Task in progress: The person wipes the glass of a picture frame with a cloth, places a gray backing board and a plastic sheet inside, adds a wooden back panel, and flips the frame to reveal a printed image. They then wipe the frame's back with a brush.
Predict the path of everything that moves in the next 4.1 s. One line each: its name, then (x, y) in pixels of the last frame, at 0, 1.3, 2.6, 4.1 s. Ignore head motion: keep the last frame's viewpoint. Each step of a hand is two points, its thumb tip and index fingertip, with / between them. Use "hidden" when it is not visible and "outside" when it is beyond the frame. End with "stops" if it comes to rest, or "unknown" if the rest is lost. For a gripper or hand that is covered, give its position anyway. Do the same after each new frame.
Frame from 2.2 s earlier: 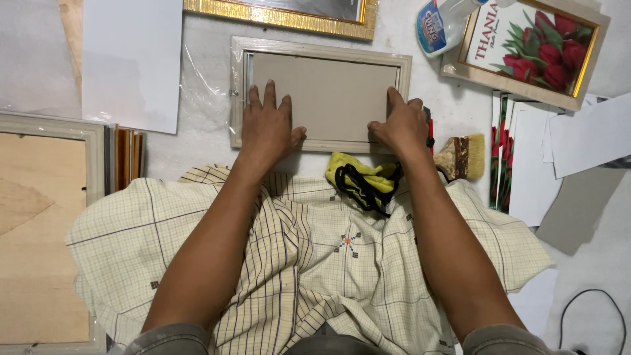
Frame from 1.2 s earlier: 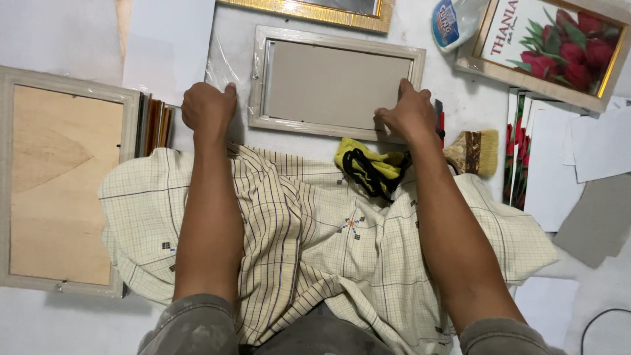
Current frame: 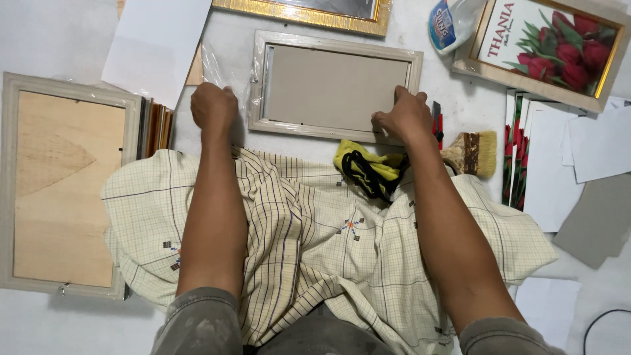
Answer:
clear plastic sheet: (213, 65) (332, 88) (329, 86) (335, 85)
left hand: (227, 93)/(220, 99) (298, 97)/(282, 70) (260, 90)/(251, 83) (271, 69)/(259, 60)
right hand: (378, 116)/(398, 90) (380, 118)/(406, 89) (387, 112)/(416, 91) (522, 104)/(524, 101)

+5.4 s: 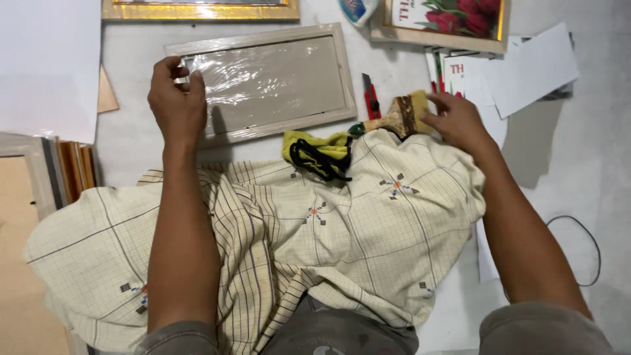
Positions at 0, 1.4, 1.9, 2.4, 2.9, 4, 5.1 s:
black-and-white tulip print sheet: (47, 64) (40, 42) (29, 30) (32, 26) (44, 24) (63, 48) (538, 85)
left hand: (195, 76)/(179, 61) (111, 90)/(105, 107) (121, 86)/(90, 86) (107, 72)/(87, 95) (97, 73)/(53, 60) (80, 90)/(79, 98) (244, 194)/(250, 182)
right hand: (422, 119)/(430, 99) (291, 108)/(292, 88) (291, 107)/(295, 87) (292, 109)/(294, 88) (294, 105)/(295, 83) (291, 107)/(291, 84) (580, 99)/(579, 83)

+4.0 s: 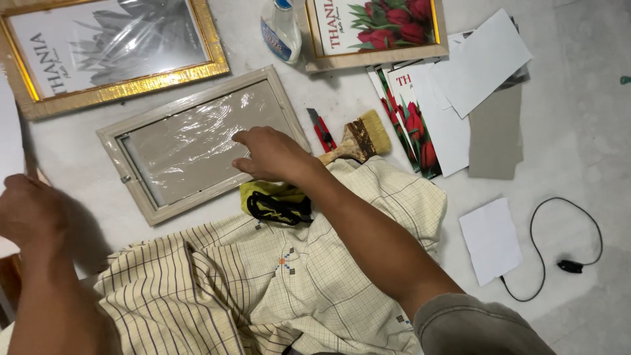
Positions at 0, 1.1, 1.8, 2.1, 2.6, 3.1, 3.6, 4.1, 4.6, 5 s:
black-and-white tulip print sheet: (8, 148) (486, 105) (463, 80) stops
wooden back panel: outside outside outside outside outside outside outside outside (87, 256) (31, 253)
left hand: (32, 185)/(34, 193) (197, 275)/(204, 259) (181, 269)/(188, 242) (189, 246)/(193, 226) (92, 153)/(54, 151) (13, 161)/(36, 173) (40, 154)/(14, 168) outside outside/(21, 210) outside/(33, 202)
right hand: (239, 165)/(238, 139) (531, 111)/(526, 95) (481, 97)/(479, 94) (510, 48)/(543, 36) (259, 111)/(263, 89) (252, 146)/(266, 133) (251, 146)/(268, 138) (234, 120)/(243, 92) (260, 89)/(251, 69) (265, 92)/(259, 75)

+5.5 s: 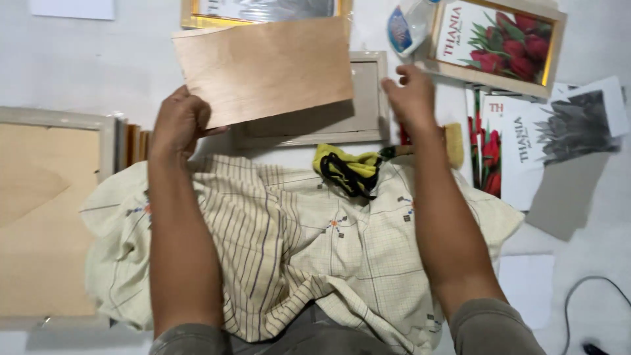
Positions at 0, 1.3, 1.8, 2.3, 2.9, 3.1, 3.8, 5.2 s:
wooden back panel: (266, 72) (275, 91) (282, 95) (295, 96) (299, 92) (300, 92) (309, 91) (309, 91)
left hand: (202, 118)/(211, 97) (217, 116)/(220, 115) (232, 115)/(210, 112) (244, 117)/(224, 108) (237, 113)/(239, 110) (250, 116)/(238, 97) (263, 108)/(242, 81) (262, 112)/(243, 83)
right hand: (386, 83)/(398, 72) (373, 112)/(390, 89) (362, 105)/(390, 90) (351, 115)/(389, 90) (359, 112)/(388, 83) (358, 112)/(382, 78) (359, 111)/(372, 81) (370, 104)/(369, 103)

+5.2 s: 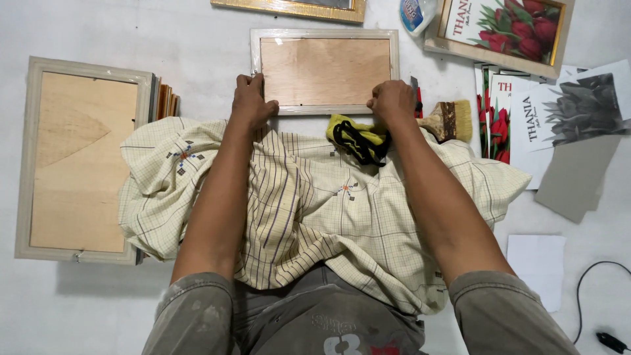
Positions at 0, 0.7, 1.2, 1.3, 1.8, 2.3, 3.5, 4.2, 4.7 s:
black picture frame with gray back: (325, 72) (323, 70) (320, 62) (318, 59) (311, 15) (305, 15) (269, 15) (277, 12) (316, 28)
wooden back panel: (325, 72) (324, 70) (320, 62) (317, 58) (310, 21) hidden hidden hidden hidden
yellow and black cloth: (358, 139) (358, 139) (358, 139) (358, 139) (358, 139) (358, 139) (365, 75) (346, 3) outside
left hand: (278, 104)/(262, 79) (266, 85)/(242, 73) (267, 66)/(252, 74) (262, 67)/(250, 75) (236, 39)/(221, 28) (216, 39)/(193, 16) (252, 59)/(241, 59) (277, 67)/(272, 59) (287, 75)/(287, 67)
right hand: (375, 100)/(374, 99) (388, 82)/(398, 75) (378, 75)/(393, 80) (378, 73)/(389, 75) (415, 33)/(402, 45) (407, 52)/(406, 14) (374, 92)/(376, 67) (350, 40)/(353, 8) (391, 18)/outside

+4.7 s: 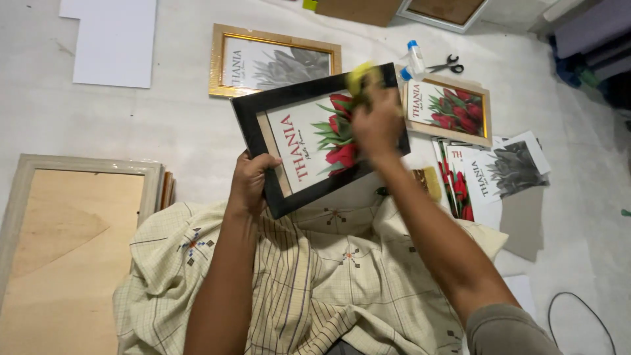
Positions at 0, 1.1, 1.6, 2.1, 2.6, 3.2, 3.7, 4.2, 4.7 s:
black picture frame with gray back: (321, 136) (304, 129) (300, 127) (272, 128) (284, 142) (292, 152) (292, 156) (295, 155) (298, 136)
yellow and black cloth: (364, 85) (253, 122) (294, 153) (313, 175) (335, 209) stops
wide paintbrush: (422, 184) (422, 184) (422, 184) (422, 184) (419, 177) (395, 158) (364, 161) (364, 156) (375, 183)
left hand: (273, 163)/(273, 155) (266, 148)/(269, 152) (259, 152)/(253, 150) (249, 151)/(240, 149) (252, 152)/(244, 150) (258, 157)/(259, 153) (270, 162)/(262, 162) (271, 160)/(263, 160) (226, 153)/(217, 155)
right hand: (361, 109)/(362, 88) (268, 148)/(253, 117) (311, 175)/(295, 144) (325, 192)/(309, 168) (391, 186)/(388, 172) (404, 137)/(402, 137) (398, 145)/(399, 143) (399, 133)/(399, 136) (395, 146)/(401, 154)

